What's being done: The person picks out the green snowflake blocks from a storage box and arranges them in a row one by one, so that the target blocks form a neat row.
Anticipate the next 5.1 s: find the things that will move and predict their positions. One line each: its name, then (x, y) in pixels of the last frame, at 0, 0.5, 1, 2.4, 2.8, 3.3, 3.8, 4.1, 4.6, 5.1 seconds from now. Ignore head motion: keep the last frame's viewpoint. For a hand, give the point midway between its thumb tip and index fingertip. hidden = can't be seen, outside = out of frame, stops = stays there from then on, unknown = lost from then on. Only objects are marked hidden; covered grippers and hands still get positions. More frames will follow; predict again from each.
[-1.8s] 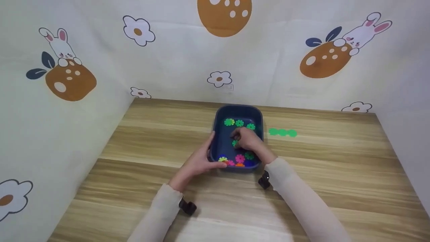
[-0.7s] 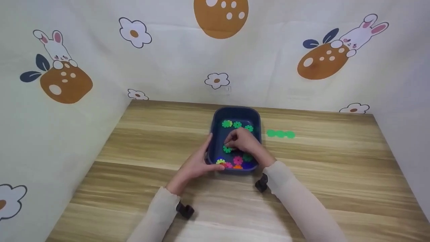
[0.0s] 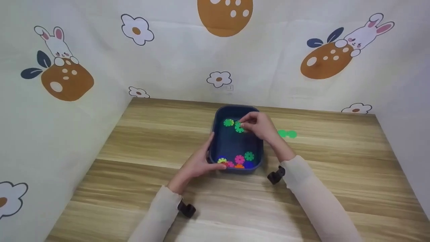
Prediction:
green snowflake block: (240, 128) (264, 115) (290, 118) (301, 136) stops
right hand: (238, 125) (264, 113) (291, 116) (302, 135) (302, 131) (290, 125) (279, 124) (272, 125) (254, 130) (231, 145)

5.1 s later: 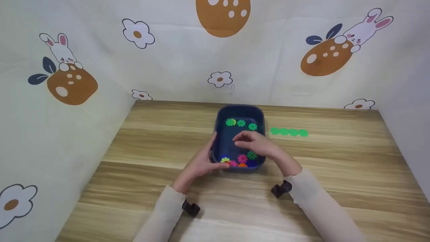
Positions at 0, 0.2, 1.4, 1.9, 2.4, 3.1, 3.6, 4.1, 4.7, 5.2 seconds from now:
green snowflake block: (252, 155) (247, 156) (234, 163) (234, 163) (234, 162) (233, 156) (241, 143) (257, 130) (284, 119) (305, 123)
right hand: (233, 144) (230, 150) (233, 164) (232, 165) (232, 164) (230, 154) (238, 142) (257, 128) (286, 119) (308, 123)

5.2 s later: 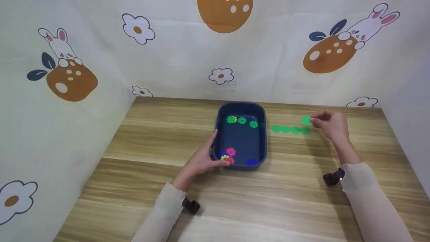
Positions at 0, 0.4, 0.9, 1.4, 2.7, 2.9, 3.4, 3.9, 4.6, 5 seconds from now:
green snowflake block: (307, 120) (314, 128) stops
green snowflake block: (231, 120) (231, 120) (231, 120) (231, 120) (231, 120) (231, 120) (231, 120) (231, 120) (233, 141) (234, 144)
right hand: (309, 120) (315, 128) (317, 132) (317, 128) (251, 115) (244, 117) (234, 120) (229, 126) (228, 142) (229, 142)

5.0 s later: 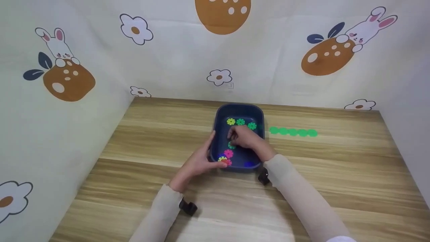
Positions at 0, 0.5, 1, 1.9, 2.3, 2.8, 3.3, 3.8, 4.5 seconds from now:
green snowflake block: (232, 145) (233, 146) (233, 145) (230, 143) (236, 135) (257, 125) (289, 119) (314, 123) (321, 132)
right hand: (227, 143) (228, 148) (229, 150) (225, 141) (232, 132) (255, 121) (288, 117) (313, 121) (321, 132)

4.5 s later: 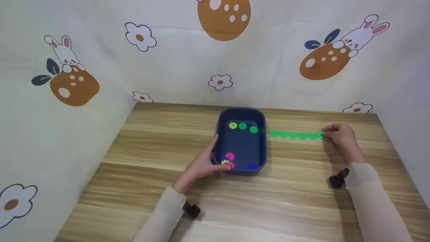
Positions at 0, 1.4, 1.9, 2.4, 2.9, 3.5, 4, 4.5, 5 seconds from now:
green snowflake block: (243, 126) (243, 126) (243, 126) (243, 126) (243, 126) (243, 126) (240, 129) (237, 137) (233, 135)
right hand: (320, 135) (299, 118) (276, 115) (259, 116) (247, 118) (239, 121) (236, 131) (237, 138) (231, 133)

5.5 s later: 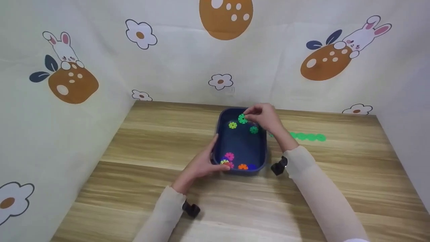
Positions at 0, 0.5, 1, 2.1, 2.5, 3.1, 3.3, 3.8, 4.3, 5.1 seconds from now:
green snowflake block: (243, 119) (270, 110) (303, 110) (330, 134) (331, 138) stops
right hand: (243, 117) (271, 108) (304, 108) (332, 133) (331, 137) (334, 135) (332, 132) (320, 125) (303, 120) (265, 119)

